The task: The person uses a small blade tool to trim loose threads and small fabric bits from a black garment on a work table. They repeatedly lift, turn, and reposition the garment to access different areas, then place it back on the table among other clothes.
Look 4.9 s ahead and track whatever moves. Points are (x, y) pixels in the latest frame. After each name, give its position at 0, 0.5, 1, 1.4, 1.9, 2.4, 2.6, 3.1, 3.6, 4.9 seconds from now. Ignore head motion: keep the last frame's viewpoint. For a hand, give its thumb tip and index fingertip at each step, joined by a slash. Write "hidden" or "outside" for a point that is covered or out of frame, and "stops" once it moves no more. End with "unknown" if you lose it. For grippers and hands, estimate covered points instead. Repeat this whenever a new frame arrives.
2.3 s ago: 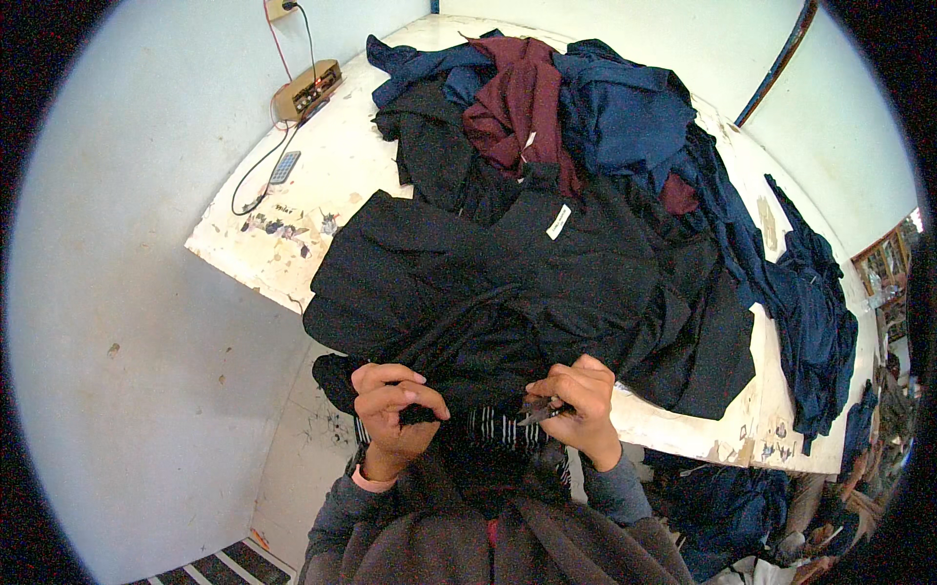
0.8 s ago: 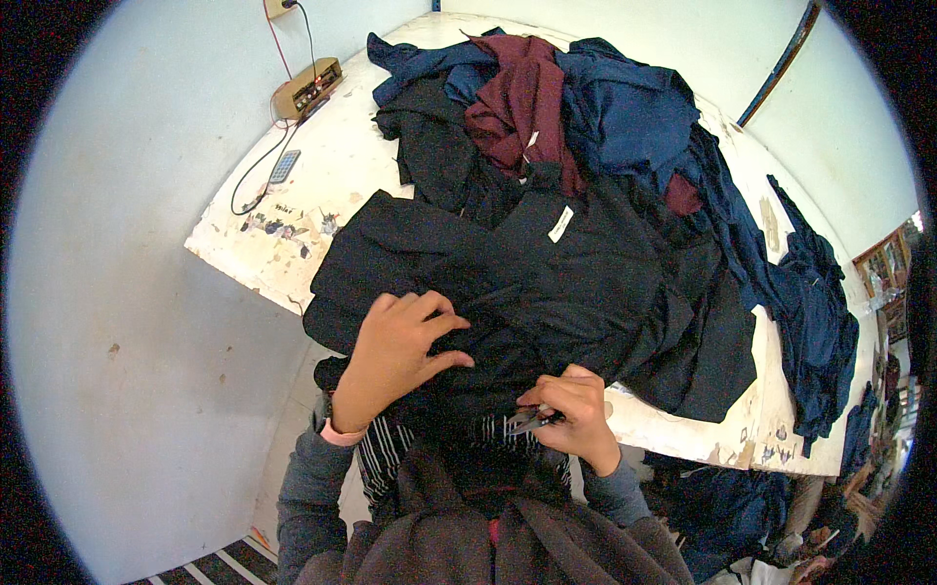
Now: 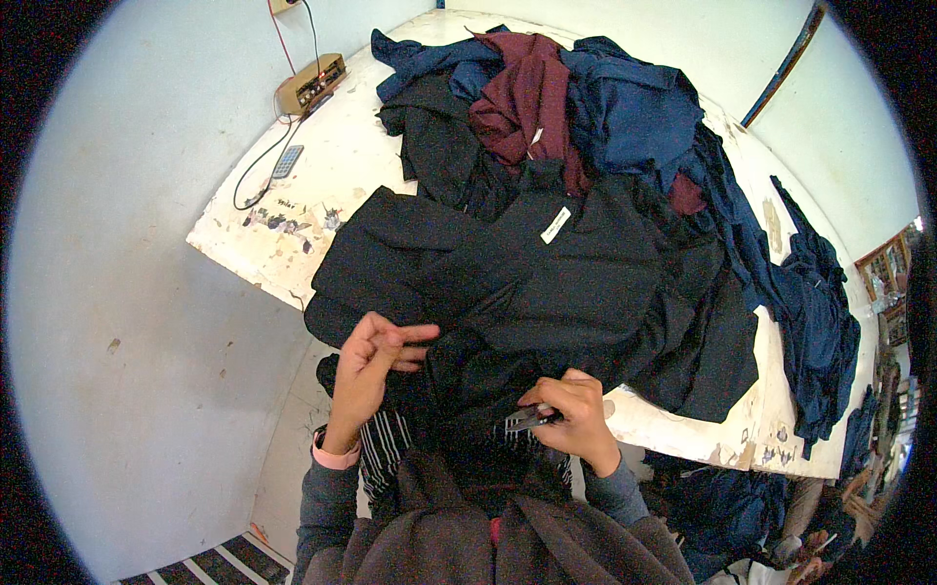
black garment: (505, 314) (501, 314) (506, 336) (511, 318) (519, 324) (520, 328) (517, 327) (514, 325) (513, 325) (536, 313)
small thread snips: (531, 418) (516, 444) (606, 286) (616, 202) (600, 237) (548, 296) (545, 295) (522, 315) (521, 315) hidden
left hand: (394, 325)/(399, 334) (380, 305)/(376, 296) (515, 296)/(497, 239) (459, 325)/(465, 299) (484, 297)/(491, 274) (476, 298)/(496, 282) (475, 305)/(495, 288) (472, 314)/(491, 307) (479, 322)/(494, 326) (471, 335)/(453, 317)
right hand: (530, 419)/(527, 405) (509, 451)/(510, 436) (546, 303)/(547, 250) (554, 211)/(559, 207) (566, 227)/(576, 208) (526, 308)/(550, 286) (522, 306)/(545, 288) (517, 329)/(537, 310) (521, 330)/(537, 313) (526, 381)/(532, 404)

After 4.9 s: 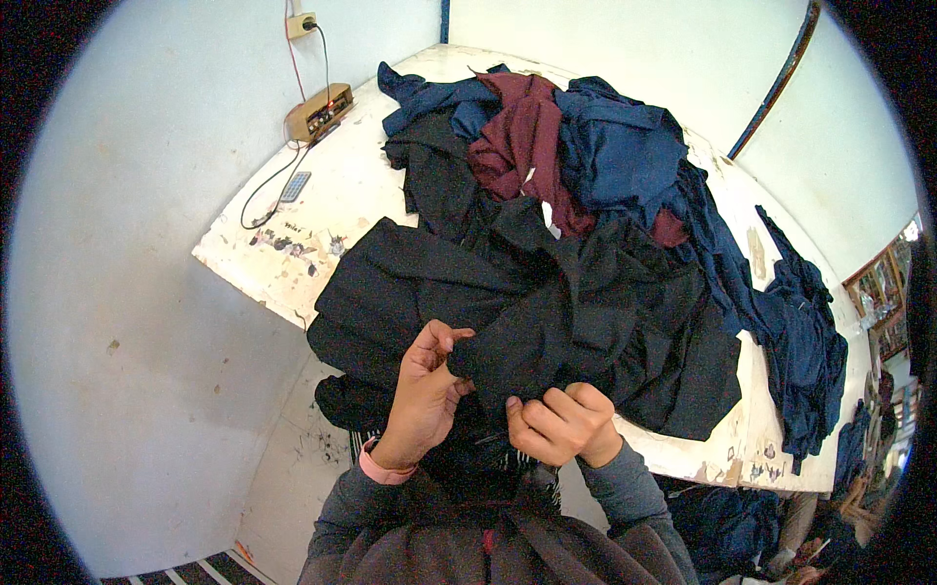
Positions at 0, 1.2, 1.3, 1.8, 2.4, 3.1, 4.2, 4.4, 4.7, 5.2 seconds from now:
black garment: (527, 336) (519, 331) (518, 330) (536, 327) (528, 312) (533, 318) (569, 274) (498, 287) (488, 292) (485, 287)
small thread snips: hidden (752, 271) (747, 268) (750, 289) (560, 336) (531, 376) (615, 196) (623, 174) (565, 326) (567, 376)
left hand: (467, 357)/(451, 339) (269, 291)/(269, 280) (272, 300)/(272, 285) (228, 304)/(225, 308) (464, 360)/(439, 316) (496, 400)/(473, 356) (308, 343)/(332, 299) (313, 336)/(330, 327) (379, 367)/(391, 353) (435, 370)/(439, 376)
right hand: (518, 400)/(523, 421) (735, 254)/(744, 262) (731, 254)/(740, 256) (744, 287)/(747, 276) (534, 349)/(551, 309) (514, 391)/(509, 362) (723, 151)/(726, 115) (605, 187)/(606, 143) (534, 333)/(533, 319) (497, 409)/(479, 387)

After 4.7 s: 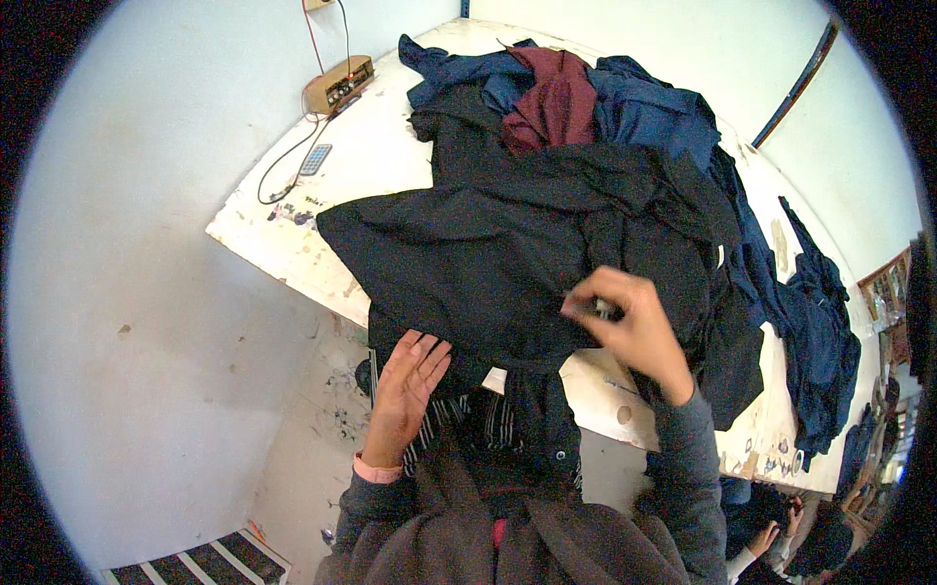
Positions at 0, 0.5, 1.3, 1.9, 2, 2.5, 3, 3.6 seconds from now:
small thread snips: (602, 309) (603, 361) (599, 453) (578, 428) (575, 424) (527, 416) (521, 416) (477, 412)
left hand: (405, 347)/(416, 333) (465, 351)/(467, 357) (482, 375)/(470, 365) (494, 458)/(508, 434) (497, 456)/(503, 440) (503, 458)/(505, 445) (429, 443)/(422, 440) (428, 462)/(408, 465)
right hand: (569, 315)/(568, 300) (528, 392)/(512, 370) (569, 433)/(570, 418) (514, 457)/(528, 437) (526, 433)/(554, 410) (526, 430)/(537, 408) (520, 429)/(531, 407) (487, 423)/(491, 401)

